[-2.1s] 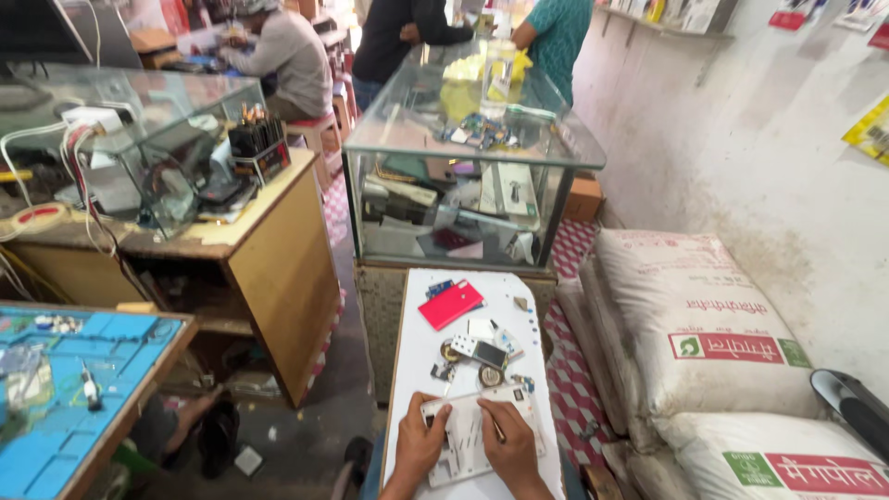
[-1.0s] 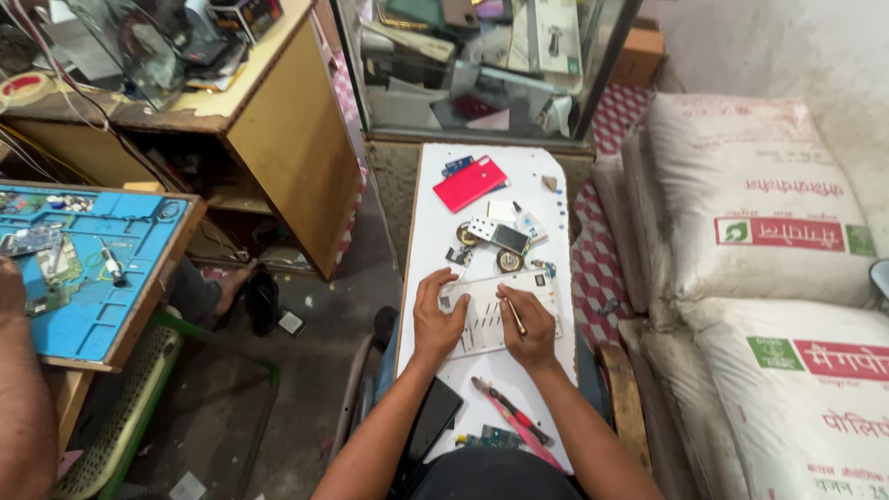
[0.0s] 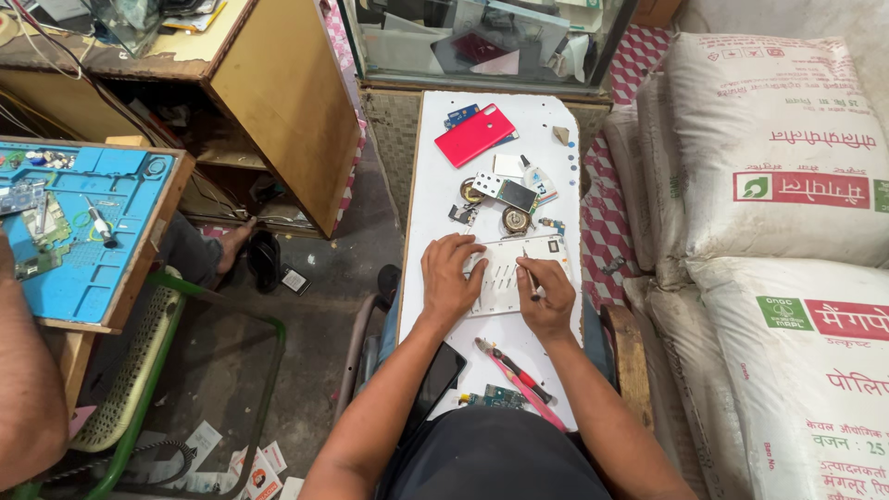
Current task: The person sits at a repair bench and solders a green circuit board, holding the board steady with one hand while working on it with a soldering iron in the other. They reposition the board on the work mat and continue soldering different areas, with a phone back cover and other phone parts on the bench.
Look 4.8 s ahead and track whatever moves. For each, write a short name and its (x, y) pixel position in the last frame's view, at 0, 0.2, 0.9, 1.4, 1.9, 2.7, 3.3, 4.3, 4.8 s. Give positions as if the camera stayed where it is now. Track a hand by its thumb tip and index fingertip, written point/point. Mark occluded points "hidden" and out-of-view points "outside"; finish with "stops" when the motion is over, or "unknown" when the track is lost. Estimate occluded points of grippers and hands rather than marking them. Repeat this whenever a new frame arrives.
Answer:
green phone circuit board: (506, 190) (506, 190) (444, 179) (445, 212) (436, 209) (425, 205) (418, 204) stops
thin metal pen-shaped tool: (532, 275) (524, 282) (503, 225) (470, 226) (463, 221) (444, 205) (438, 206) (437, 200) (437, 198)
left hand: (492, 252)/(491, 236) (478, 221)/(479, 193) (451, 184)/(449, 173) (454, 217)/(451, 206) (441, 211)/(433, 183) (427, 202)/(425, 182) (417, 196)/(420, 187) (418, 195)/(417, 186) (418, 188)/(419, 183)
right hand: (512, 248)/(511, 236) (504, 256)/(499, 242) (487, 195)/(481, 186) (450, 204)/(453, 189) (452, 199)/(445, 184) (425, 190)/(430, 177) (418, 190)/(424, 179) (419, 185)/(424, 175) (421, 182)/(424, 173)

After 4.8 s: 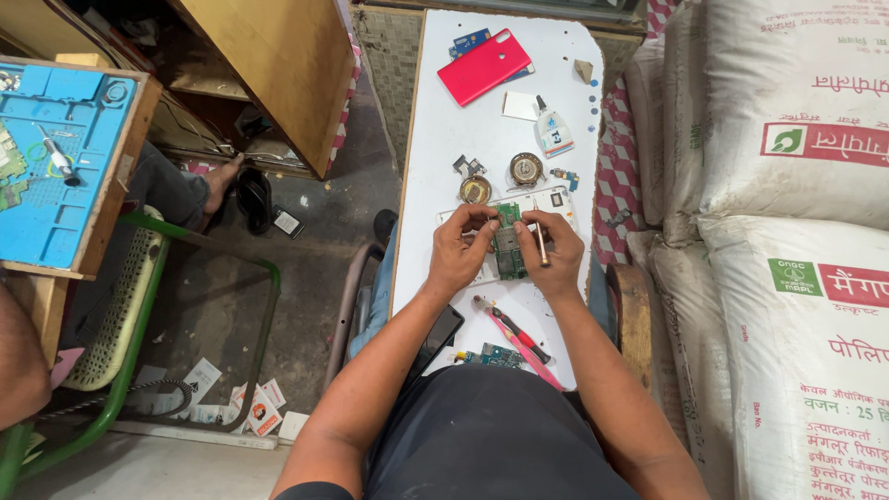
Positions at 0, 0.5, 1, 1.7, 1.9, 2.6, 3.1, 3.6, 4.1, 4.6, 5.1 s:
green phone circuit board: (508, 240) (506, 263) (491, 268) (492, 267) (495, 271) (497, 288) (502, 293) (507, 287) (502, 303) (503, 341) (506, 370)
thin metal pen-shaped tool: (540, 243) (539, 270) (549, 294) (538, 289) (544, 292) (556, 334) (538, 335) (544, 319) (543, 338) (551, 389) (556, 423)
left hand: (501, 218)/(500, 207) (491, 234)/(491, 222) (471, 249)/(455, 222) (488, 259)/(474, 220) (490, 264)/(474, 228) (475, 289)/(460, 252) (488, 302)/(480, 269) (493, 292)/(484, 262) (490, 306)/(481, 272) (488, 350)/(479, 316) (489, 381)/(481, 344)
right hand: (511, 212)/(519, 197) (510, 233)/(513, 221) (524, 258)/(516, 245) (511, 256)/(514, 243) (519, 253)/(521, 239) (536, 303)/(534, 283) (519, 313)/(516, 299) (525, 297)/(521, 283) (519, 310)/(517, 296) (525, 360)/(523, 348) (532, 394)/(529, 379)

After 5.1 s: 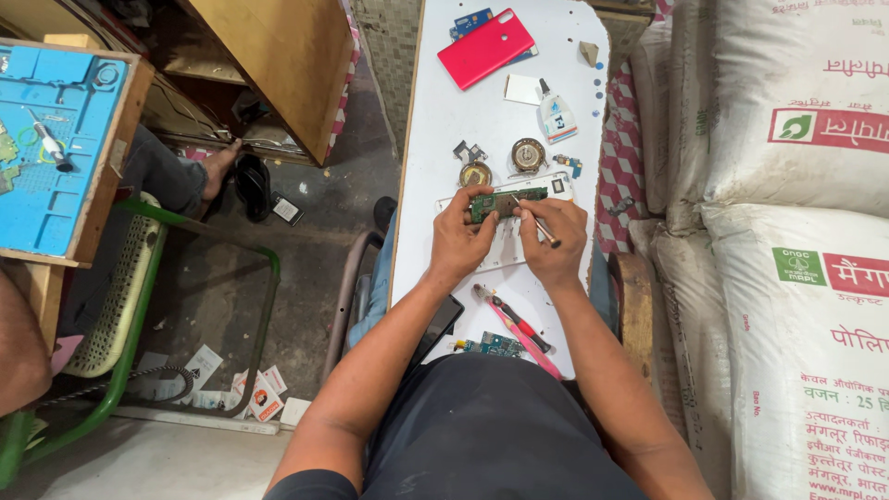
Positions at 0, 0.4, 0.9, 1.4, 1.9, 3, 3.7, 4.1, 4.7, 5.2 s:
green phone circuit board: (507, 204) (505, 207) (501, 208) (500, 207) (501, 208) (513, 214) (514, 213) (521, 220) (526, 222) (524, 215)
thin metal pen-shaped tool: (539, 225) (539, 230) (532, 235) (529, 235) (532, 234) (554, 234) (557, 232) (570, 238) (578, 249) (567, 237)
left hand: (496, 212)/(490, 188) (493, 215)/(488, 191) (489, 216)/(484, 191) (487, 214)/(483, 188) (490, 216)/(486, 189) (500, 220)/(497, 191) (501, 217)/(497, 186) (509, 226)/(507, 198) (512, 228)/(511, 201) (512, 222)/(509, 194)
right hand: (524, 209)/(522, 196) (524, 208)/(520, 197) (517, 219)/(514, 209) (512, 217)/(508, 208) (516, 217)/(512, 209) (540, 216)/(536, 206) (543, 211)/(539, 203) (554, 213)/(553, 203) (563, 223)/(558, 220) (551, 213)/(548, 208)

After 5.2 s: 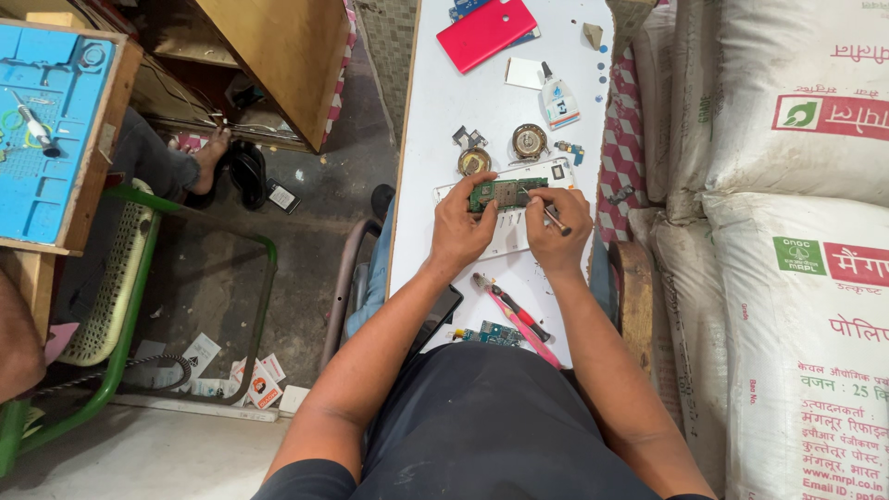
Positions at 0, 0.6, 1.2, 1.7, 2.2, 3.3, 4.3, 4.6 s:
green phone circuit board: (507, 193) (511, 217) (510, 218) (509, 217) (511, 218) (518, 230) stops
thin metal pen-shaped tool: (550, 215) (567, 243) (570, 244) (572, 244) (587, 235) (575, 250) (557, 267) (548, 273)
left hand: (495, 201)/(492, 172) (497, 223)/(495, 195) (496, 224)/(494, 196) (496, 223)/(495, 194) (497, 226)/(499, 201) (504, 237)/(501, 206) (512, 241)/(502, 222) (511, 240)/(502, 222)
right hand: (534, 190)/(531, 185) (554, 216)/(547, 211) (558, 211)/(551, 207) (557, 208)/(552, 203) (584, 197)/(562, 204) (561, 226)/(555, 213) (537, 244)/(534, 232) (525, 248)/(524, 233)

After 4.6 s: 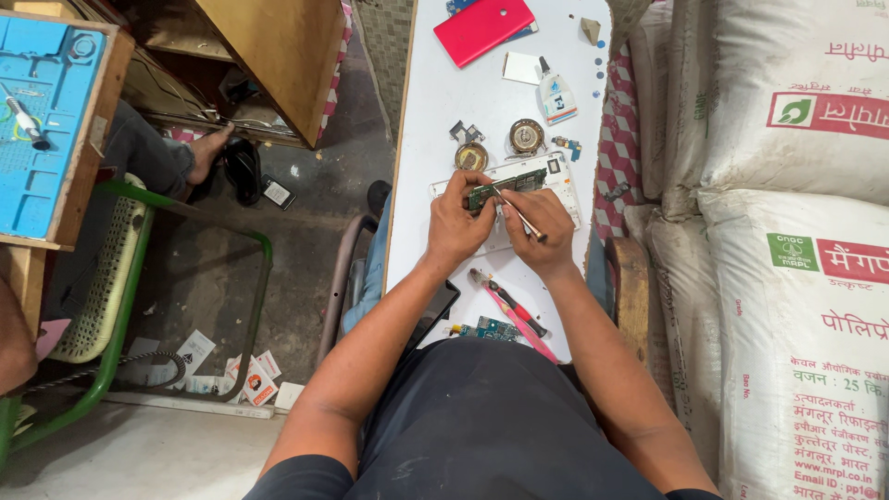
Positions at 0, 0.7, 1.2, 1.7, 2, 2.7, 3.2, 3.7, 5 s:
green phone circuit board: (504, 186) (509, 187) (508, 195) (501, 192) (498, 190) (490, 189) stops
thin metal pen-shaped tool: (524, 219) (554, 205) (540, 220) (518, 228) (524, 220) (516, 227) (508, 218) (521, 215) (494, 219)
left hand: (494, 195)/(485, 178) (498, 195)/(489, 179) (496, 203)/(487, 186) (490, 202)/(480, 181) (487, 202)/(477, 181) (479, 200)/(469, 179) (475, 196)/(465, 174) (474, 197)/(466, 175) (468, 202)/(468, 170)
right hand: (504, 198)/(503, 184) (536, 181)/(532, 168) (523, 194)/(522, 181) (502, 210)/(499, 195) (507, 202)/(503, 189) (497, 202)/(493, 193) (491, 198)/(489, 188) (501, 191)/(501, 179) (480, 209)/(478, 194)

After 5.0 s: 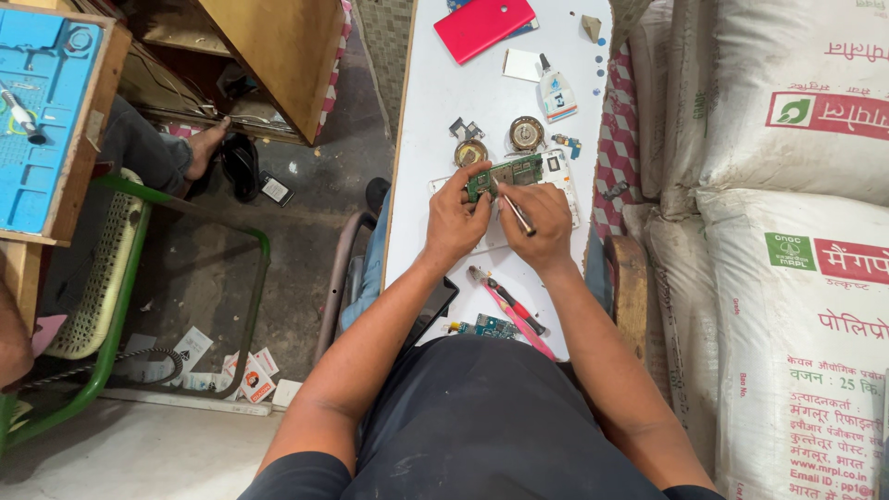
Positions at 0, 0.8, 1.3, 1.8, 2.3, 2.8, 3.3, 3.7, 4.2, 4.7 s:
green phone circuit board: (504, 176) (509, 176) (509, 175) (513, 177) (520, 179) (526, 180) stops
thin metal pen-shaped tool: (515, 210) (519, 210) (526, 215) (538, 213) (553, 209) (563, 201) (568, 205) (571, 202) (581, 197) (564, 199)
left hand: (487, 194)/(487, 161) (491, 194)/(493, 161) (493, 192)/(492, 160) (498, 196)/(495, 161) (504, 197)/(500, 162) (508, 196)/(510, 164) stops
right hand: (501, 200)/(499, 184) (504, 199)/(501, 184) (508, 199)/(504, 190) (523, 194)/(519, 188) (535, 190)/(534, 184) (545, 179)/(544, 166) (549, 181)/(547, 175) (552, 179)/(551, 170) (562, 172)/(562, 161) (550, 176)/(548, 165)

